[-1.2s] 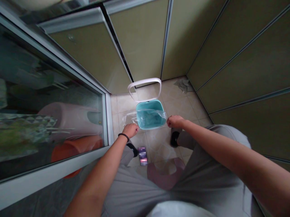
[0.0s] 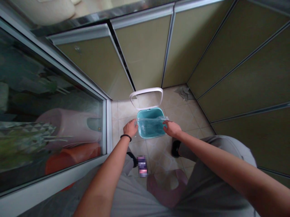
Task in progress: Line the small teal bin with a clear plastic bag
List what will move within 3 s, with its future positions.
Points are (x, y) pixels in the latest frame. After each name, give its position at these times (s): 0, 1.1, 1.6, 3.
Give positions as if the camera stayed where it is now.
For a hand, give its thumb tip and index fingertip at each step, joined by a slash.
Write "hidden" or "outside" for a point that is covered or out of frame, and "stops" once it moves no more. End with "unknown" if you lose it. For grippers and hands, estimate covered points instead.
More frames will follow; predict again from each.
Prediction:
white bin rim ring: (147, 99) (147, 99) (147, 99) (152, 122)
left hand: (137, 124)/(137, 120) (135, 115)/(136, 117) (137, 113)/(137, 115) (140, 127)/(138, 124)
right hand: (164, 127)/(162, 124) (164, 110)/(164, 111) (161, 109)/(162, 110) (167, 121)/(165, 119)

